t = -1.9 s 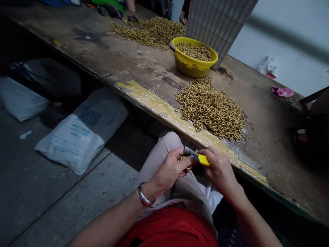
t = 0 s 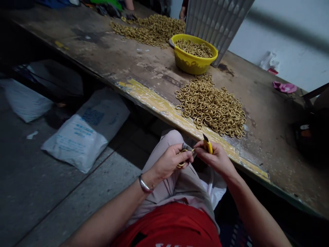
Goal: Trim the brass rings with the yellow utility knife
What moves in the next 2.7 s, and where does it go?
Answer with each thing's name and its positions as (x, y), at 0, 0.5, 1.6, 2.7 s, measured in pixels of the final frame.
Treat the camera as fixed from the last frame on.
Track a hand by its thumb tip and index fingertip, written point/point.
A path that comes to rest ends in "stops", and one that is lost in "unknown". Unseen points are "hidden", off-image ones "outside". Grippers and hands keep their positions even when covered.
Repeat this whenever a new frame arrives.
yellow utility knife: (208, 145) (210, 158) (203, 129) (203, 154)
left hand: (196, 153)/(191, 157) (197, 156)/(194, 158) (219, 184)/(214, 169) (197, 148)/(194, 155)
right hand: (195, 150)/(194, 153) (203, 157)/(198, 152) (200, 130)/(202, 132) (205, 155)/(197, 151)

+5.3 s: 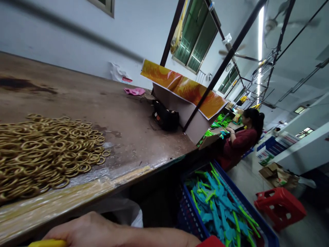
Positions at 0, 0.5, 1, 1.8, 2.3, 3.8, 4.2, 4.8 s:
yellow utility knife: hidden hidden outside outside outside hidden outside (26, 189)

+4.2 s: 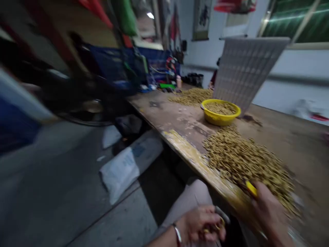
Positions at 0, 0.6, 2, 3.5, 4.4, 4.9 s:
yellow utility knife: (251, 189) (272, 201) (266, 239) (243, 186) (254, 212) (256, 230)
handful of brass rings: (212, 228) (214, 235) hidden (225, 238) (221, 226) (223, 237)
brass ring: hidden hidden (241, 241) (235, 224) hidden hidden
brass ring: hidden hidden hidden hidden (237, 205) (236, 215)
left hand: (220, 220)/(226, 224) (227, 214)/(224, 221) (241, 246)/outside (241, 227)/(231, 228) (237, 212)/(233, 209) (241, 225)/(234, 222)
right hand: (254, 193)/(248, 187) (262, 195)/(265, 206) (250, 234)/(242, 232) (249, 192)/(243, 185) (239, 202)/(237, 202) (241, 220)/(238, 220)

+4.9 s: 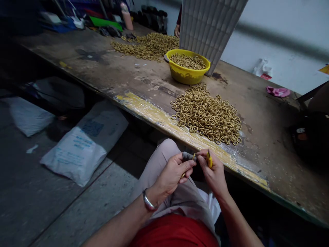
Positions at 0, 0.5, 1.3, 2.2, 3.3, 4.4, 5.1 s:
yellow utility knife: (210, 161) (202, 164) (193, 131) (207, 136) (211, 147) (200, 158) (208, 144)
handful of brass rings: (183, 175) (182, 163) hidden (174, 156) (178, 167) (175, 164) (174, 168)
brass ring: (195, 156) (196, 156) (184, 152) hidden hidden hidden hidden
brass ring: hidden hidden hidden (191, 139) (194, 161) hidden hidden
brass ring: hidden hidden hidden hidden hidden (189, 155) (190, 163)
left hand: (198, 161)/(194, 162) (197, 159)/(191, 164) (185, 152)/(182, 156) (183, 142)/(183, 145) (195, 170)/(190, 173) (189, 159)/(187, 162) (192, 171)/(183, 177)
right hand: (199, 158)/(197, 159) (206, 166)/(197, 161) (199, 134)/(196, 133) (195, 136)/(195, 141) (215, 152)/(208, 147) (197, 158)/(191, 157) (212, 148)/(208, 147)

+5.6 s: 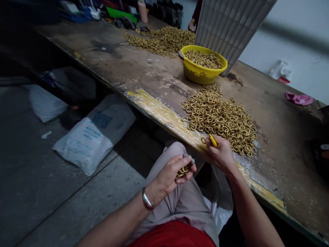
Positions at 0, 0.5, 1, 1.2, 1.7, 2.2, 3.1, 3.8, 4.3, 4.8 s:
yellow utility knife: (213, 141) (219, 164) (212, 166) (221, 154) (216, 141) (219, 161) (231, 164) (237, 162) (214, 139) (226, 158)
handful of brass rings: (182, 172) (187, 184) (193, 183) (193, 184) (189, 175) (192, 165) (194, 178) (203, 186) hidden hidden
brass ring: (204, 141) (202, 163) (209, 179) (210, 181) hidden hidden hidden hidden hidden hidden
brass ring: hidden hidden hidden hidden hidden (205, 160) (210, 175) (217, 186) hidden hidden
left hand: (192, 157)/(191, 165) (206, 172)/(204, 174) (213, 191)/(204, 195) (215, 191)/(204, 195) (201, 161)/(197, 167) (203, 165)/(200, 167) (211, 181)/(203, 184) (218, 194)/(214, 195) (217, 203)/(216, 191) (212, 164)/(207, 164)
right hand: (206, 142)/(206, 146) (205, 162)/(201, 166) (220, 170)/(214, 168) (227, 160)/(220, 155) (214, 144)/(214, 147) (209, 156)/(212, 161) (232, 170)/(227, 168) (238, 166)/(233, 163) (220, 140)/(216, 141) (213, 160)/(216, 167)

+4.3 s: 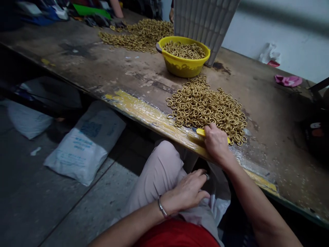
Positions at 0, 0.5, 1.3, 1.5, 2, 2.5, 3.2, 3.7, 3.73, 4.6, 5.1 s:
yellow utility knife: (203, 133) (210, 151) (204, 176) (204, 172) (211, 143) (210, 164) (206, 182) (226, 150) (225, 149) (225, 145) (217, 172)
brass ring: hidden (195, 157) (196, 171) (196, 169) (188, 171) hidden hidden hidden hidden hidden hidden
brass ring: hidden hidden hidden hidden hidden (194, 167) (198, 175) (203, 195) (203, 194) (189, 169) hidden
brass ring: hidden hidden hidden hidden hidden hidden hidden hidden hidden (205, 146) (198, 169)
left hand: (210, 197)/(209, 185) (196, 159)/(193, 160) (197, 177)/(192, 182) (197, 181)/(194, 186) (192, 166)/(190, 166) (199, 168)/(194, 170) (200, 182)/(192, 186) (202, 201)/(195, 203) (202, 200)/(195, 201) (192, 166)/(192, 164) (200, 178)/(197, 177)
right hand: (209, 134)/(205, 134) (197, 156)/(201, 162) (210, 177)/(200, 173) (211, 167)/(205, 164) (213, 146)/(212, 147) (197, 168)/(202, 175) (210, 184)/(199, 180) (230, 158)/(225, 156) (229, 156)/(223, 153) (210, 145)/(210, 149) (203, 170)/(200, 173)

